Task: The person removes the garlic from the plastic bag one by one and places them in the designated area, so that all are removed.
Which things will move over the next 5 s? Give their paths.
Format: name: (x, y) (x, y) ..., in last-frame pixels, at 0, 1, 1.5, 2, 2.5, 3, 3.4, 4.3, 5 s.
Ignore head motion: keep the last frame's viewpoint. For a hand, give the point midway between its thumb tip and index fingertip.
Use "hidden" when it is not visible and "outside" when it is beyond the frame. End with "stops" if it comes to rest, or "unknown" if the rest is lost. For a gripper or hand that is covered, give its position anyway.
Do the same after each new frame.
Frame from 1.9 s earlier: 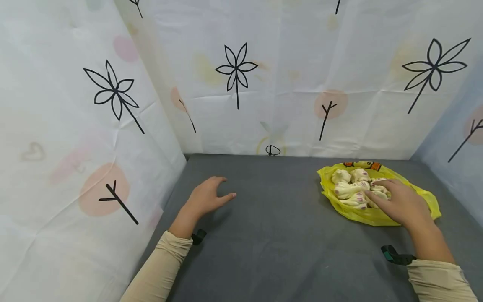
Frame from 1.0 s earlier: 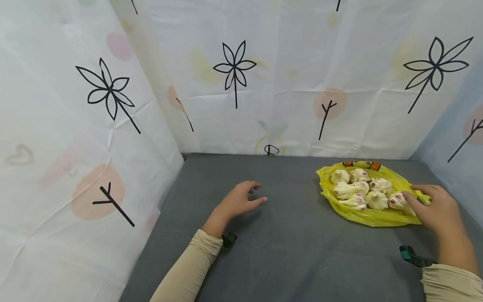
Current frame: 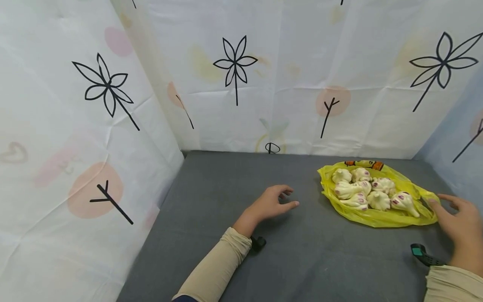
white garlic bulb: (343, 190) (343, 190) (343, 190) (343, 190) (344, 191) (345, 191) (345, 190) (343, 190) (334, 182)
left hand: (296, 198) (316, 196) (324, 189) (340, 188) (346, 188) (347, 191) (346, 190) (345, 191) (336, 183)
right hand: (444, 199) (434, 200) stops

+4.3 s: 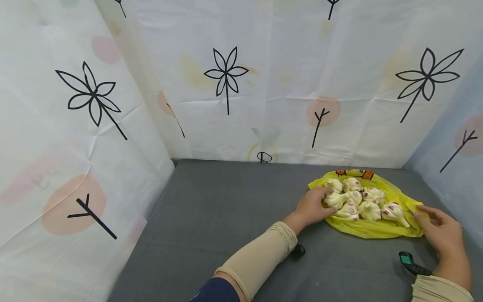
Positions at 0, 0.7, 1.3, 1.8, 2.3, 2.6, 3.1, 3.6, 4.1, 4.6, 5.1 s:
white garlic bulb: (334, 200) (326, 191) (299, 182) (281, 185) (275, 188) (275, 191) (276, 193) (277, 195) stops
left hand: (336, 201) (327, 193) (299, 184) (281, 187) (274, 191) (273, 193) (274, 195) (275, 197) (278, 196) stops

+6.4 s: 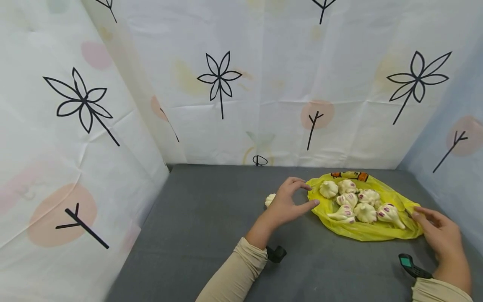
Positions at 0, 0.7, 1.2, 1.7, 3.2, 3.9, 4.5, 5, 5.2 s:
purple-streaked garlic bulb with long stem: (345, 214) (345, 214) (345, 214) (346, 213) (345, 213) (333, 194) (306, 179) (283, 181) (273, 183)
left hand: (315, 199) (337, 205) (346, 203) (348, 208) (349, 213) (337, 196) (307, 181) (283, 183) (273, 185)

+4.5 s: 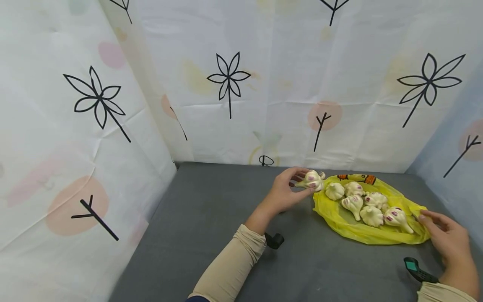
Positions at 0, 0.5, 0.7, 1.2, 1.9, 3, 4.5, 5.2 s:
purple-streaked garlic bulb with long stem: (312, 180) (289, 181) (279, 183) (260, 183) (254, 192) (251, 198) (256, 198) (257, 199)
left hand: (313, 182) (289, 182) (278, 184) (260, 184) (253, 191) (254, 198) (257, 194) (256, 190)

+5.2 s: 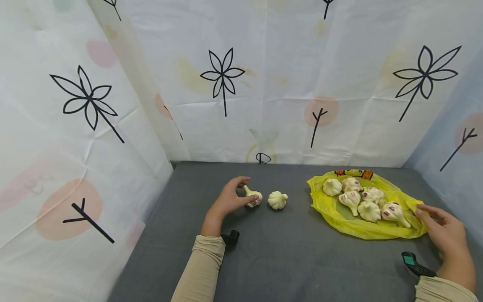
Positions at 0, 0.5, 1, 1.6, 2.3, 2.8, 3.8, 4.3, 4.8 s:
left hand: (253, 188) (253, 187) (257, 185) (263, 185) (282, 180) (305, 183) (330, 185) stops

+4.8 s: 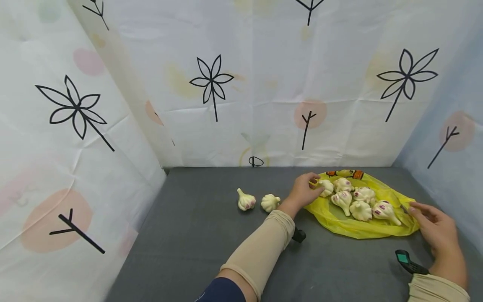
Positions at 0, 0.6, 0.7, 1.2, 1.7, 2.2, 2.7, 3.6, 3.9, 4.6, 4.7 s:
round white garlic bulb: (325, 188) (325, 188) (324, 188) (323, 189) (322, 184) (316, 182) (303, 176) (249, 179) (236, 180) (224, 183) (223, 184)
left hand: (324, 184) (324, 185) (323, 185) (323, 183) (321, 177) (315, 172) (298, 164) (243, 166) (229, 169) (216, 173) (215, 174)

